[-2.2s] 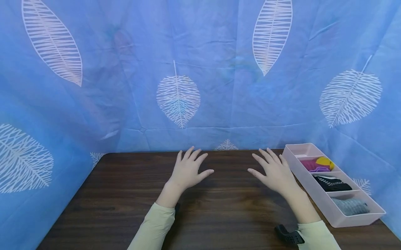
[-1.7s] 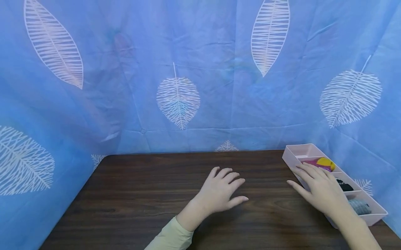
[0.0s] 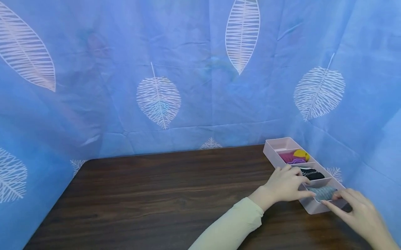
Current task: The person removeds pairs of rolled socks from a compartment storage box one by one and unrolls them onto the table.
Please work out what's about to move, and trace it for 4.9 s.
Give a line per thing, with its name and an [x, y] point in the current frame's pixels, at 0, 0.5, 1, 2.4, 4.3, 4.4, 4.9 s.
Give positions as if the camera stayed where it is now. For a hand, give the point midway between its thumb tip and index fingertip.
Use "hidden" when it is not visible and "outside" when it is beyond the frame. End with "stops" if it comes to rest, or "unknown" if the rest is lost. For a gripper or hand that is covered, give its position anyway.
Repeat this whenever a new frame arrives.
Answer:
gray sock with blue logo: [323, 193] [326, 192] hidden [323, 173] [236, 182] [232, 184] [212, 193]
left hand: [317, 192] [325, 195] unknown

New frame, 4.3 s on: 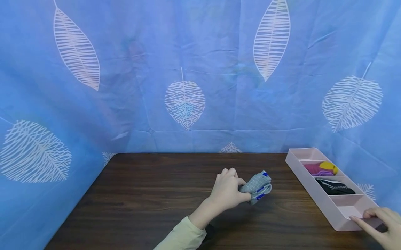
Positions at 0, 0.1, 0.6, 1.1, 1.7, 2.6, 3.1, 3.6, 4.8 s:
gray sock with blue logo: [258, 186] [254, 188] [232, 194] [218, 192] [215, 188] [213, 185] [216, 187] [216, 188] [209, 182]
left hand: [253, 191] [249, 192] [225, 199] [212, 193] [214, 185] [214, 180] [219, 183] [219, 180] [212, 163]

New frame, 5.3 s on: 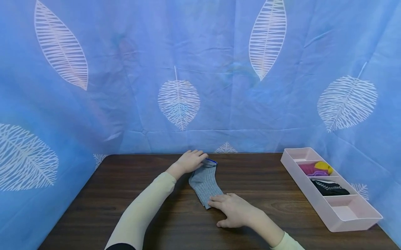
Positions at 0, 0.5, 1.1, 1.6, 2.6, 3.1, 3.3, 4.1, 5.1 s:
gray sock with blue logo: [205, 183] [205, 184] [205, 183] [207, 183] [193, 187] [185, 186] [180, 186] [152, 189] [117, 190]
gray sock with blue logo: hidden hidden hidden hidden [192, 199] [184, 196] [179, 196] [149, 197] [114, 195]
left hand: [210, 161] [214, 165] [217, 159] [207, 163] [178, 202] [174, 214] [173, 218] [149, 223] [114, 218]

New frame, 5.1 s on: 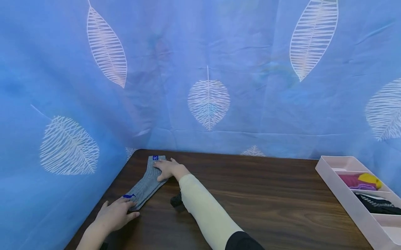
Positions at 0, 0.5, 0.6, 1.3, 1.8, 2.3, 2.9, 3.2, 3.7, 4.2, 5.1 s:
gray sock with blue logo: [147, 184] [143, 183] [144, 182] [144, 179] [145, 177] [151, 174] [170, 179] [171, 183] [170, 185] [171, 186] [175, 186]
gray sock with blue logo: [150, 192] [148, 190] [148, 189] [144, 186] stops
left hand: [144, 210] [137, 208] [138, 209] [140, 210] [141, 207] [154, 206] [171, 217] [174, 221] [170, 222] [170, 219] [175, 206]
right hand: [159, 173] [157, 170] [159, 168] [160, 165] [159, 160] [167, 157] [180, 163] unknown

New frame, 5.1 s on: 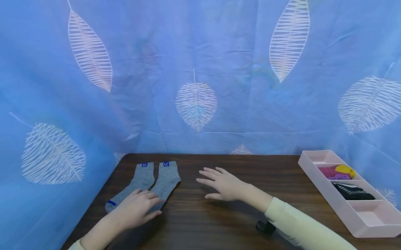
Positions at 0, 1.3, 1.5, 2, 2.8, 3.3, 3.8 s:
left hand: [167, 207] [226, 181] [233, 176] [257, 170] [313, 175] [334, 180] [352, 189]
right hand: [206, 188] [292, 207] [307, 206] [348, 206] [378, 223] [381, 228] [380, 228]

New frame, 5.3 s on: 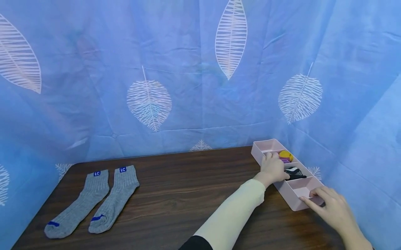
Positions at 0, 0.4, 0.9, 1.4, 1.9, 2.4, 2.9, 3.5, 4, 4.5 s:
black patterned pair of socks: [295, 174] [296, 171] [297, 163] [291, 159] [277, 163] [261, 171] [233, 181] [209, 185] [202, 189] [200, 188]
left hand: [291, 176] [292, 172] [293, 162] [283, 160] [270, 162] [254, 170] [228, 179] [206, 180] [198, 182] [196, 181]
right hand: [310, 200] [310, 200] [309, 199] [309, 200] [308, 199] [308, 198] [307, 196] [308, 197] [305, 196] [263, 191]

